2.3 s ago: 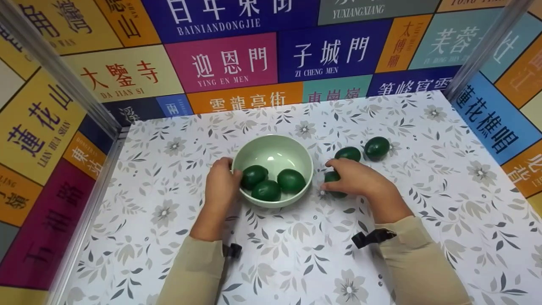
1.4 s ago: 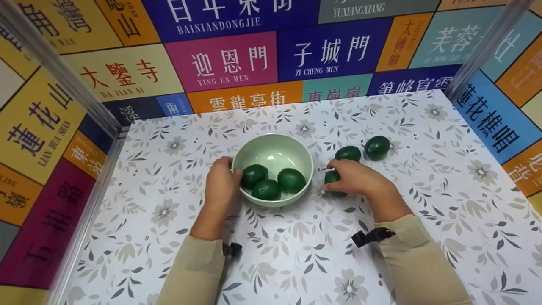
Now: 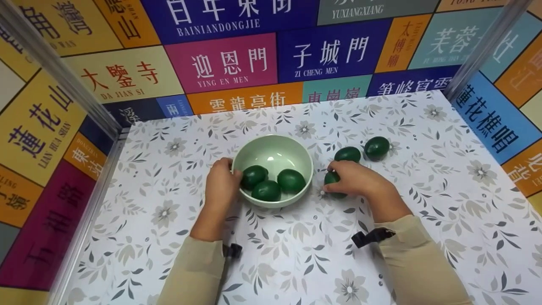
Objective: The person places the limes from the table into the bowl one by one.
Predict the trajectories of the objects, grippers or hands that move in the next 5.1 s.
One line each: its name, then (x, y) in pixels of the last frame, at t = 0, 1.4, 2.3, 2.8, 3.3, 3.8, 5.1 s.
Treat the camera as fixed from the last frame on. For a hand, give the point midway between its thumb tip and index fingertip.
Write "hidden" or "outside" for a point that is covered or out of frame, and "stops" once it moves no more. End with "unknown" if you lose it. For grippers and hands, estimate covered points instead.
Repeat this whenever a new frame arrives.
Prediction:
dark green lime: (335, 185) (335, 183) (335, 180) (334, 176) (330, 171) (323, 163) (297, 155)
right hand: (332, 178) (332, 176) (331, 173) (330, 169) (327, 165) (319, 155) (293, 149)

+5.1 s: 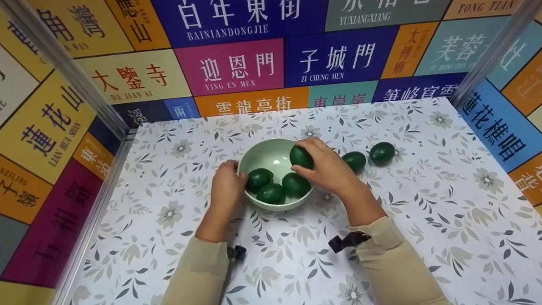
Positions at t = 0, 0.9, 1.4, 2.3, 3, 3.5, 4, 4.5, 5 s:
dark green lime: (302, 158) (302, 160) (301, 163) (297, 164) (287, 164) stops
right hand: (299, 152) (299, 154) (297, 157) (294, 159) (296, 163) stops

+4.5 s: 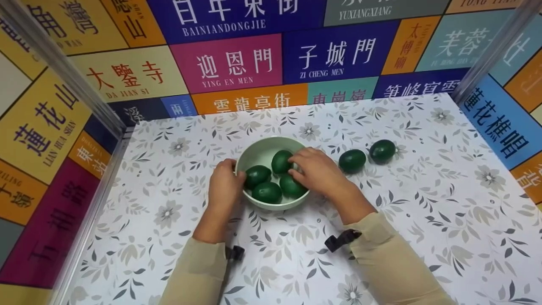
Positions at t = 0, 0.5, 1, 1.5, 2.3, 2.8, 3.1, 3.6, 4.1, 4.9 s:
right hand: (294, 162) (293, 162) (293, 162) (293, 160) (305, 149) (312, 143) (317, 141) (318, 140) (325, 139) (332, 140)

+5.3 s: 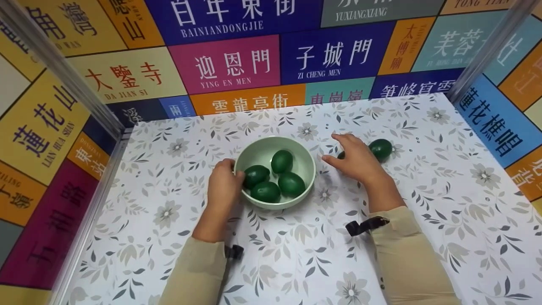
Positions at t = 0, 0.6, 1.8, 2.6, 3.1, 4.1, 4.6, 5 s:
right hand: (332, 142) (336, 146) (342, 153) (343, 153) (343, 153) (341, 152) stops

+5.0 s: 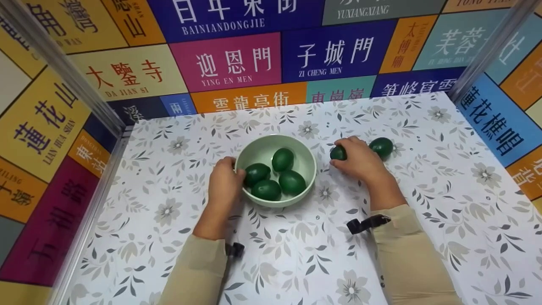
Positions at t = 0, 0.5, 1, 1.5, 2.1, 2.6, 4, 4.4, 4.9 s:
dark green lime: (342, 154) (339, 152) (332, 149) (323, 149) (312, 151) (302, 157) (295, 162) (294, 162) (293, 166)
right hand: (338, 148) (335, 146) (329, 142) (320, 141) (308, 144) (299, 152) (297, 157) (297, 158) (298, 164)

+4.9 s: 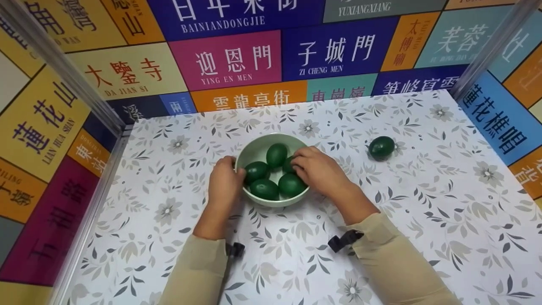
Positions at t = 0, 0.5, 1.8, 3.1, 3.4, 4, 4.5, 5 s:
right hand: (299, 163) (297, 162) (296, 159) (318, 138) (322, 134) (332, 127) (341, 125) (352, 124)

